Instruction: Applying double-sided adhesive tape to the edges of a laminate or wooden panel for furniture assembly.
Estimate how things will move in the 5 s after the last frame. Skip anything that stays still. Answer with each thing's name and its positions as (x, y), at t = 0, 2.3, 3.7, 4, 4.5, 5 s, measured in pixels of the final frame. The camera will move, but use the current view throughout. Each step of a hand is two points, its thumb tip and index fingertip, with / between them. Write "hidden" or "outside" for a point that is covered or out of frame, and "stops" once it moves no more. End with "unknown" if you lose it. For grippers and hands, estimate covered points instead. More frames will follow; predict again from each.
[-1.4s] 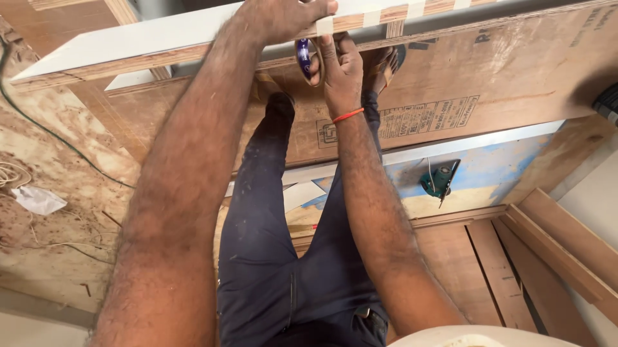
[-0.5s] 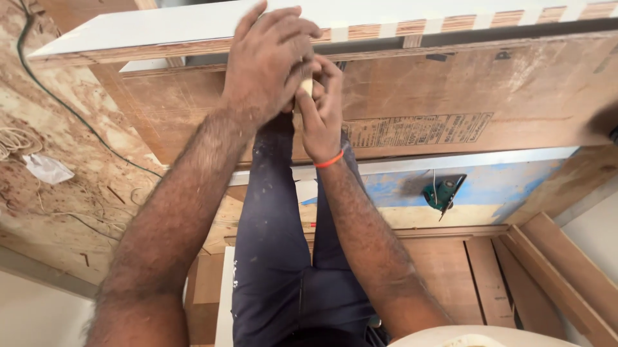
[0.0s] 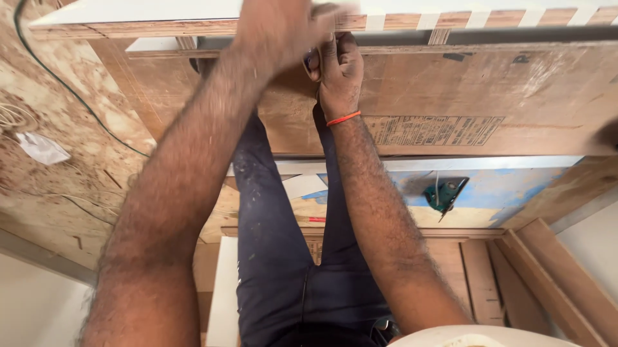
roll of cream adhesive tape with purple core: (313, 64) (233, 63) (189, 67) (211, 77) (106, 90) (85, 67)
left hand: (342, 25)/(311, 18) (247, 12)/(234, 11) (217, 13)/(212, 22) (207, 47)/(186, 8) (118, 106)/(98, 84) (76, 16)/(81, 14)
right hand: (329, 38)/(321, 46) (242, 46)/(243, 50) (197, 46)/(202, 49) (225, 50)/(216, 57) (107, 107)/(115, 66) (87, 51)/(101, 65)

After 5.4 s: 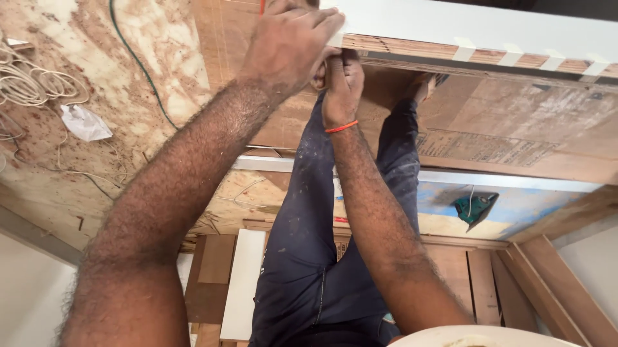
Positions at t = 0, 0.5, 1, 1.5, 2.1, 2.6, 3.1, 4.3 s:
roll of cream adhesive tape with purple core: (320, 73) (367, 88) (351, 78) (381, 97) (385, 77) (360, 92) (538, 133) hidden
long plywood panel with white laminate face: (459, 33) (459, 33) (459, 33) (459, 33) (459, 33) (455, 41) (507, 60) (546, 96)
left hand: (332, 57)/(330, 21) (378, 97)/(367, 73) (389, 36)/(367, 23) (387, 63)/(396, 17) (416, 37)/(386, 27) (419, 65)/(435, 43) (400, 87)/(427, 56) (459, 49)/(424, 36)
right hand: (332, 54)/(324, 68) (364, 92)/(369, 80) (370, 61)/(360, 69) (394, 87)/(392, 74) (406, 59)/(391, 69) (377, 72)/(365, 81) (584, 128)/(561, 113) (513, 128)/(504, 121)

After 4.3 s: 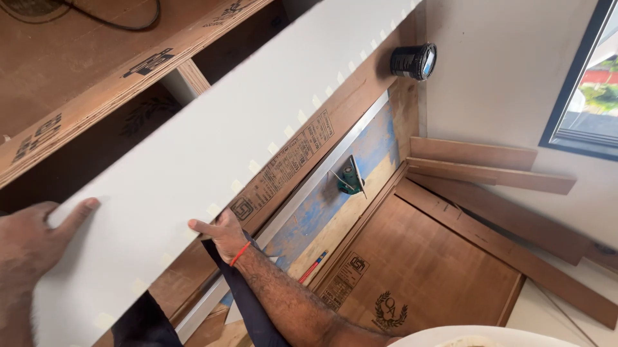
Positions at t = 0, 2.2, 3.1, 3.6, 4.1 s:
roll of cream adhesive tape with purple core: hidden (213, 227) outside outside outside
long plywood panel with white laminate face: (237, 135) (180, 126) (92, 247) outside outside
left hand: (92, 211)/(61, 224) (17, 250)/outside outside outside outside
right hand: (192, 223)/(195, 211) (196, 234)/(197, 220) outside/(29, 339) outside outside

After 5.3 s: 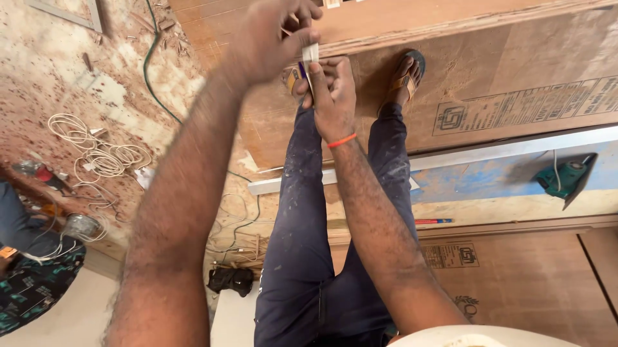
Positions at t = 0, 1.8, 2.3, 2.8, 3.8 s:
roll of cream adhesive tape with purple core: (306, 77) (351, 85) (415, 69) (400, 68) (449, 50)
left hand: (312, 26)/(309, 9) (373, 61)/(372, 24) (423, 52)/(406, 42) (428, 43)/(428, 8) (467, 24)/(451, 5)
right hand: (315, 63)/(318, 65) (359, 55)/(347, 64) (416, 71)/(427, 47) (415, 43)/(404, 46) (458, 31)/(440, 41)

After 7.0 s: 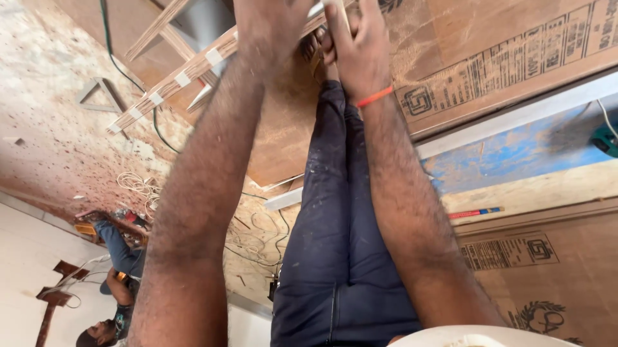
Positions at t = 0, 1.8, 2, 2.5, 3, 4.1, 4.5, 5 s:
roll of cream adhesive tape with purple core: (335, 19) outside (372, 23) outside outside outside outside outside
right hand: (331, 8)/outside outside outside outside outside outside outside outside

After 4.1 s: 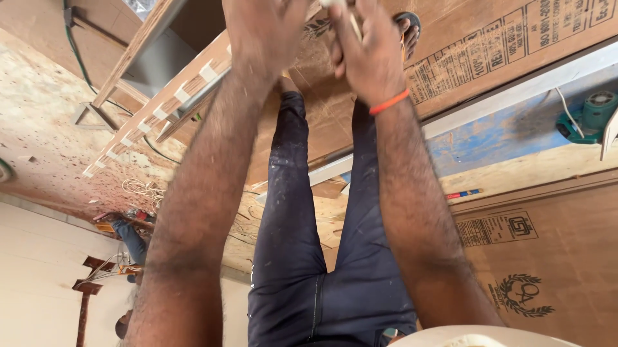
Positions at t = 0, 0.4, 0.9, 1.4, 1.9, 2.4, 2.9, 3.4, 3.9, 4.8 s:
roll of cream adhesive tape with purple core: (348, 21) (330, 10) (336, 32) outside outside outside outside outside outside outside
right hand: (332, 10)/(331, 1) outside/(324, 3) outside/(332, 10) outside outside outside outside outside outside outside

